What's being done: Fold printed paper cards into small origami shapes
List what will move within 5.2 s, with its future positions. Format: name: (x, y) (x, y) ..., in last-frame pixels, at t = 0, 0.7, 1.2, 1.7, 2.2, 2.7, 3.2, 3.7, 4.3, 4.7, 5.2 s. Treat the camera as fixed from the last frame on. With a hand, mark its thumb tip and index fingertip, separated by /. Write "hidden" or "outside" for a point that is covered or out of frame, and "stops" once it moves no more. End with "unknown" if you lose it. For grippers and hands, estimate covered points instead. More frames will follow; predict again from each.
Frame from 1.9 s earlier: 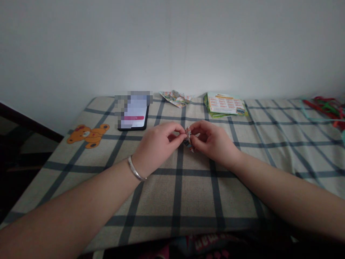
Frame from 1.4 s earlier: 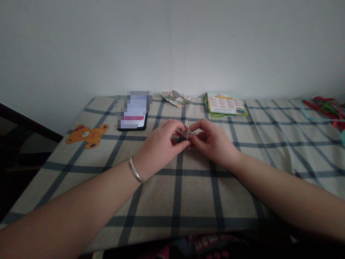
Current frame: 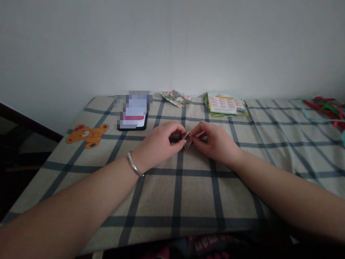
left hand: (185, 140)/(185, 135) (182, 143)/(186, 141) (180, 146)/(185, 147) (180, 145)/(185, 146) (183, 143)/(183, 137) (186, 142)/(184, 139) (185, 138)/(185, 136) (187, 140)/(184, 142) (186, 142)/(182, 144) (188, 140)/(181, 144) (189, 141)/(179, 144)
right hand: (192, 140)/(192, 139) (194, 141)/(191, 141) (194, 145)/(190, 144) (186, 149)/(187, 139) (186, 151)/(188, 141) (187, 149)/(192, 149) (193, 142)/(192, 140) (191, 142)/(191, 141) (190, 145)/(193, 146) (188, 147)/(192, 147) (191, 141)/(195, 143)

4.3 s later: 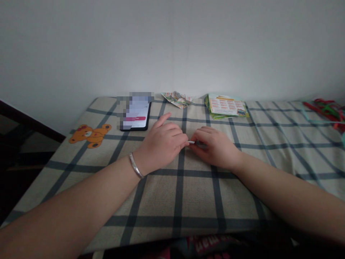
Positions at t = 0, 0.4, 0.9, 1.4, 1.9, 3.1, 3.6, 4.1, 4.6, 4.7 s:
small folded printed paper: (190, 142) (190, 141) (189, 137) (192, 136) (191, 139) (188, 141) (188, 140) (189, 138) (194, 144) (194, 143)
left hand: (188, 142)/(184, 145) (190, 141)/(182, 144) (190, 142)/(181, 144) (190, 140)/(181, 142) (188, 141)/(182, 143) (181, 142)/(183, 143) (179, 140)/(186, 139) (180, 138)/(184, 140) (186, 141)/(188, 144) (184, 141)/(188, 144)
right hand: (192, 145)/(194, 147) (189, 147)/(194, 147) (192, 142)/(196, 144) (193, 141)/(196, 142) (194, 141)/(193, 141) (195, 144)/(192, 144) (198, 144)/(195, 142) (197, 140)/(198, 139) (203, 143)/(191, 141) (204, 142)/(191, 140)

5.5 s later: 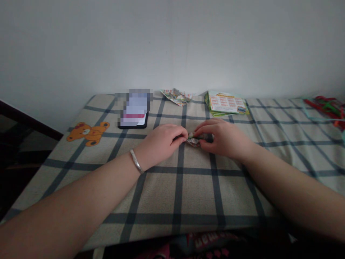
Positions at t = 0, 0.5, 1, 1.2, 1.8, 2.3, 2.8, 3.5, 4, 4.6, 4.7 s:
small folded printed paper: (193, 140) (192, 139) (193, 139) (193, 139) (189, 141) (190, 139) (188, 139) (184, 138) (184, 140) stops
left hand: (184, 138)/(186, 140) (185, 138)/(187, 140) (186, 141)/(188, 143) (187, 142)/(188, 144) (186, 143)/(183, 142) (183, 139)/(179, 139) (181, 138)/(177, 139) (187, 143)/(185, 137) (185, 143)/(182, 140) stops
right hand: (200, 141)/(194, 138) (194, 141)/(193, 140) (197, 138)/(193, 139) (197, 138)/(194, 139) (193, 139)/(192, 142) (192, 141)/(194, 142) (193, 137)/(197, 138) (189, 142)/(193, 141) stops

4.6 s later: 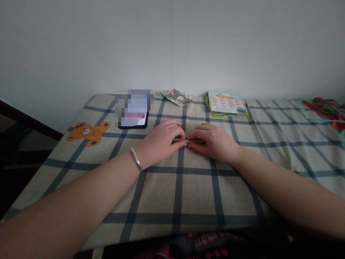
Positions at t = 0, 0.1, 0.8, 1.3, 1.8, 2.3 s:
left hand: (185, 143)/(183, 142) (184, 144)/(182, 142) (187, 144)/(184, 140) (185, 140)/(182, 142) (186, 140)/(182, 142) (183, 136)/(177, 138)
right hand: (189, 145)/(190, 143) (189, 144)/(190, 143) (191, 141)/(192, 144) (190, 143)/(192, 142) (190, 143)/(195, 145) (191, 141)/(198, 143)

